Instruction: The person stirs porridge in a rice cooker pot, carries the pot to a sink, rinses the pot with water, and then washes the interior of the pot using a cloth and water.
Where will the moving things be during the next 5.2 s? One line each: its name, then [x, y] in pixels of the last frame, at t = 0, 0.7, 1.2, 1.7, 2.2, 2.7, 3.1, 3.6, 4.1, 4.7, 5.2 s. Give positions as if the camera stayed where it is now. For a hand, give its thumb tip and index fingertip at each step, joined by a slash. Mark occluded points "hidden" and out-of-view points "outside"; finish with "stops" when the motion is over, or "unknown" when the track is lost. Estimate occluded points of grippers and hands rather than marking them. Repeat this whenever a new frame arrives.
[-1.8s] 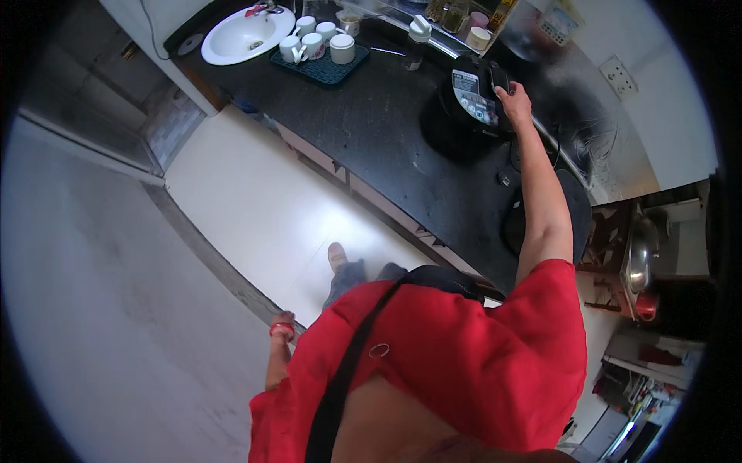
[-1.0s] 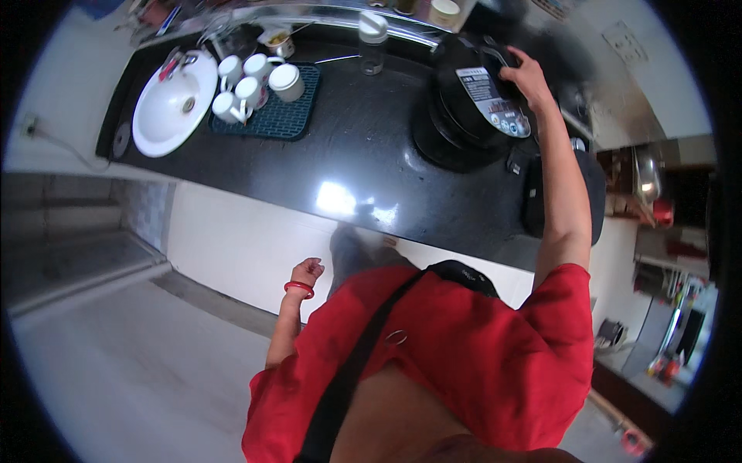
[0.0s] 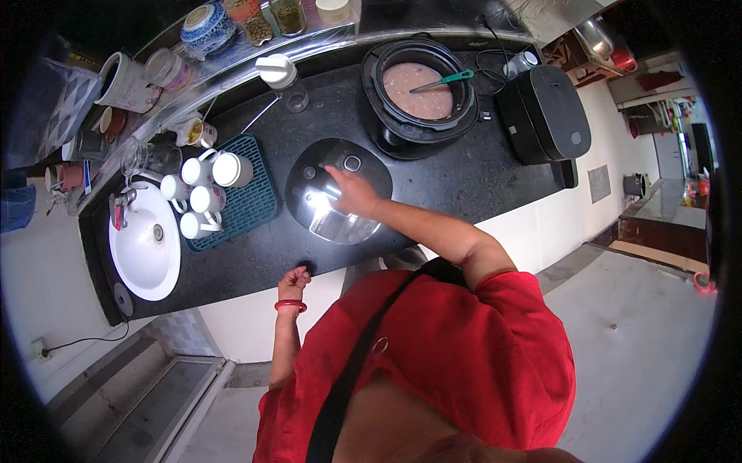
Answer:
metal ladle with green handle: [442, 82] [439, 86] [433, 87] [438, 95] [442, 103] [424, 80] [457, 97] [438, 88] [444, 109] stops
left hand: [306, 275]/[305, 269] [360, 211]/[360, 206] [390, 172]/[386, 163] [405, 140]/[385, 124] [401, 145]/[386, 128] [388, 180]/[380, 169] [383, 202]/[377, 191] [378, 208]/[375, 200] [365, 223]/[362, 215] [394, 181]/[396, 174] [370, 109]/[366, 106]
right hand: [333, 202]/[330, 169] [457, 85]/[459, 75] [460, 94]/[451, 82] [456, 88]/[451, 83] [455, 103]/[451, 105] [444, 95]/[438, 91] [494, 111]/[482, 101] [462, 109]/[457, 101] [472, 152]/[480, 129] [498, 216]/[498, 209] [472, 110]/[467, 105]

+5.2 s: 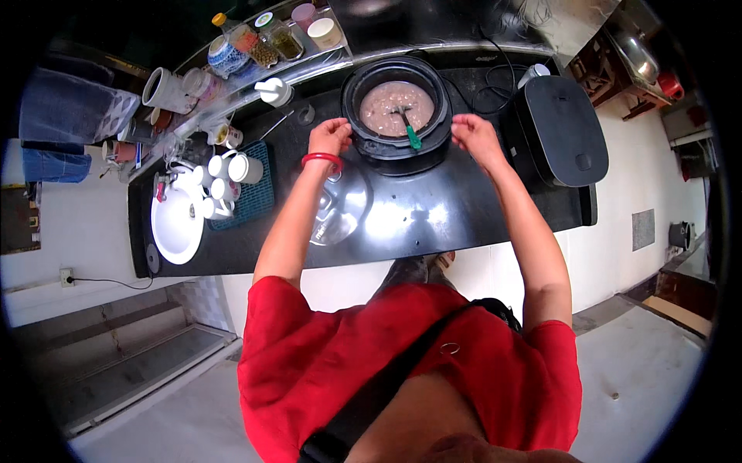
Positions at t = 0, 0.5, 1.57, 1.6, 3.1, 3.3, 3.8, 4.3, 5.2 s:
black inner pot of porridge: [397, 105] [398, 109] [519, 153] [529, 159] [661, 197] [663, 177] [659, 135] [661, 114] [656, 99]
left hand: [349, 126]/[350, 123] [356, 110]/[346, 109] [467, 153]/[470, 149] [479, 160]/[482, 155] [658, 192]/[656, 188] [663, 175]/[663, 172] [662, 138]/[661, 136] [666, 119]/[665, 118] [662, 104]/[661, 103]
right hand: [454, 128]/[454, 123] [442, 102]/[453, 97] [565, 149]/[575, 152] [574, 158]/[585, 161] [686, 236]/[684, 240] [685, 234]/[684, 235] [685, 170]/[684, 170] [682, 116]/[681, 115] [678, 98]/[677, 96]

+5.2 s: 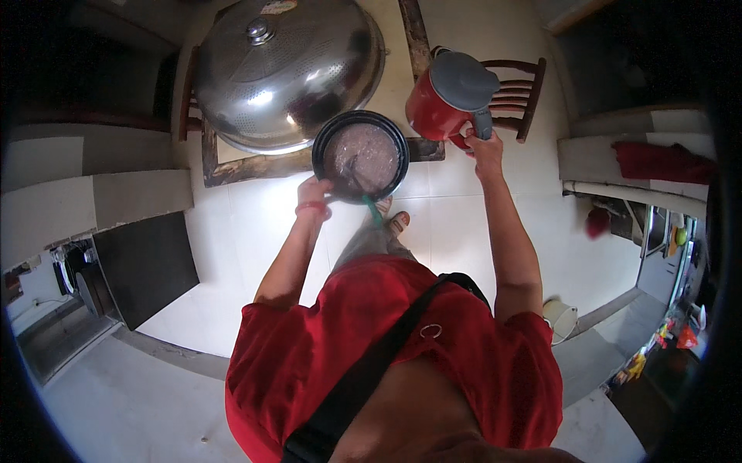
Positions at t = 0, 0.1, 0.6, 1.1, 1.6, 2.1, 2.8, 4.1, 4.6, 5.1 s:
black inner pot of porridge: [361, 156] [365, 147] [368, 128] [359, 113] [359, 113] [359, 113] [359, 113] hidden hidden hidden
red electric kettle: [446, 102] [444, 95] [432, 75] [431, 75] [424, 71] [565, 148] [624, 281] [664, 227] [655, 212] [659, 213]
gray kettle lid: [463, 80] [463, 80] [463, 80] [463, 80] [463, 80] [463, 80] [630, 283] [677, 255] [682, 244] [682, 244]
left hand: [329, 183]/[331, 179] [332, 172]/[332, 169] [333, 141]/[335, 144] [407, 125]/[408, 108] [454, 112]/[448, 108] [538, 188]/[540, 179] [611, 280]/[611, 278] [658, 243]/[658, 240] [649, 226]/[647, 223] [653, 229]/[649, 225]
right hand: [467, 138]/[471, 131] [461, 131]/[466, 125] [439, 113]/[446, 108] [437, 130]/[449, 110] [462, 172]/[463, 164] [569, 251]/[576, 245] [625, 305]/[637, 297] [666, 257]/[665, 253] [669, 242]/[668, 246] [680, 204]/[679, 201]

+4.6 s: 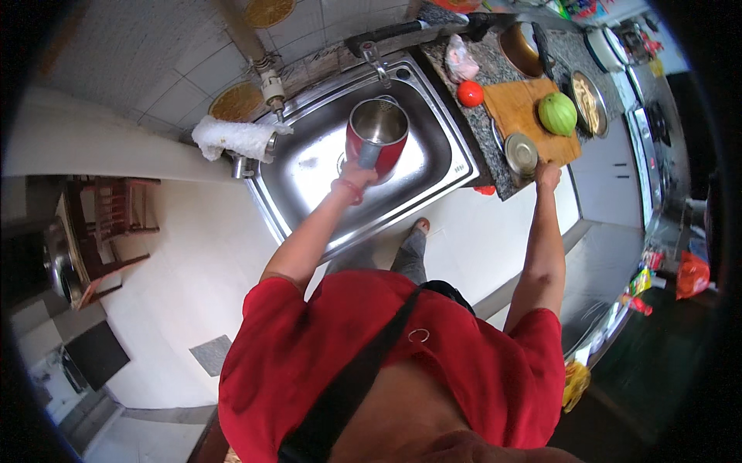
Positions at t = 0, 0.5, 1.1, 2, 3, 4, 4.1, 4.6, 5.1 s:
red electric kettle: [377, 134] [389, 128] [390, 127] [401, 137] [404, 133] [406, 134] [406, 135] [403, 135] [399, 138]
chrome faucet handle: [370, 51] [378, 53] [389, 50] [388, 47] [390, 46] [392, 43] [393, 44] [388, 41] [386, 45]
left hand: [376, 173]/[373, 170] [392, 173]/[387, 169] [398, 172]/[395, 167] [411, 184]/[404, 173] [411, 185]/[398, 171] [407, 184]/[407, 176] [408, 185]/[408, 176] stops
right hand: [538, 155]/[543, 162] [386, 60]/[395, 55] [400, 50]/[403, 47] [401, 47]/[404, 45] [399, 44]/[407, 41] [401, 39]/[407, 38] [401, 37]/[408, 36] [394, 35]/[400, 29] [395, 44]/[400, 42]

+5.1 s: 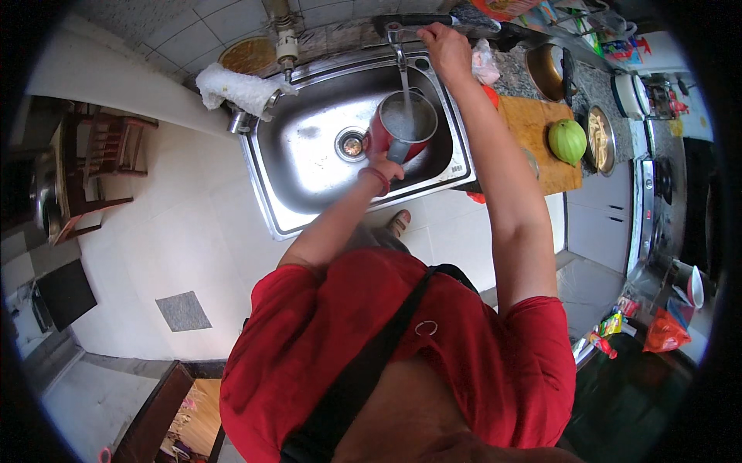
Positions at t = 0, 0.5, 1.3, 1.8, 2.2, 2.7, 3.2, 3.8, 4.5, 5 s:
red electric kettle: [402, 125] [403, 126] [403, 125] [402, 126] [401, 126] [400, 127] [398, 122] [380, 138] [285, 209] [186, 300]
gray kettle lid: [532, 166] [532, 166] [532, 166] [532, 166] [532, 166] [532, 166] [532, 166] [533, 175] [438, 157] [140, 377]
chrome faucet handle: [410, 31] [411, 34] [412, 36] [412, 36] [412, 37] [413, 39] [408, 38] [384, 32] hidden hidden
left hand: [400, 179]/[398, 166] [400, 179]/[399, 166] [401, 178]/[399, 165] [397, 180]/[396, 164] [395, 179]/[394, 168] [390, 179]/[388, 168] [384, 169]/[383, 160] [357, 193]/[358, 181] [313, 283]/[306, 274] [229, 330]/[223, 327]
right hand: [421, 32]/[426, 31] [421, 35]/[427, 35] [421, 37]/[428, 38] [421, 37]/[429, 39] [422, 38]/[426, 39] [422, 39]/[428, 40] [418, 38]/[424, 42] [527, 183]/[533, 163] [474, 154]/[467, 156] [175, 295]/[176, 281]

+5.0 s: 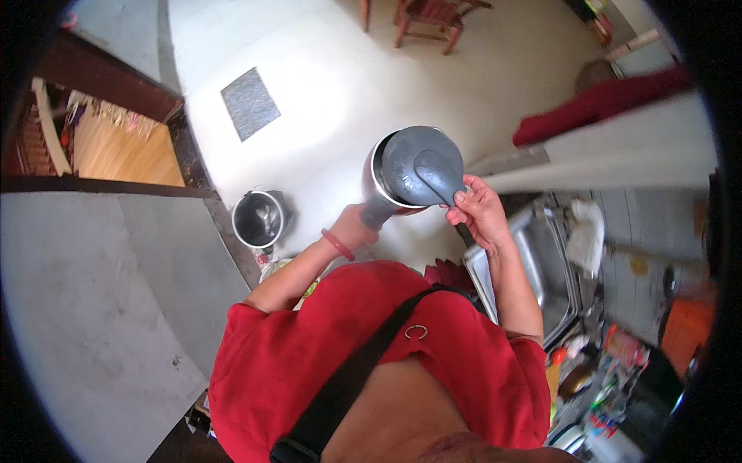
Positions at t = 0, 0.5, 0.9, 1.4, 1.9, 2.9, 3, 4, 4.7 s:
red electric kettle: [401, 174] [291, 78] [239, 58] [194, 15] outside outside outside outside outside
gray kettle lid: [422, 166] [260, 37] [216, 18] outside outside outside outside outside hidden
left hand: [377, 235]/[376, 225] [288, 126]/[284, 121] [240, 85]/[236, 84] [193, 28]/[192, 30] [167, 5]/[166, 5] outside outside outside outside
right hand: [459, 192]/[456, 182] [311, 56]/[316, 49] [223, 19]/[223, 29] outside outside outside outside outside outside

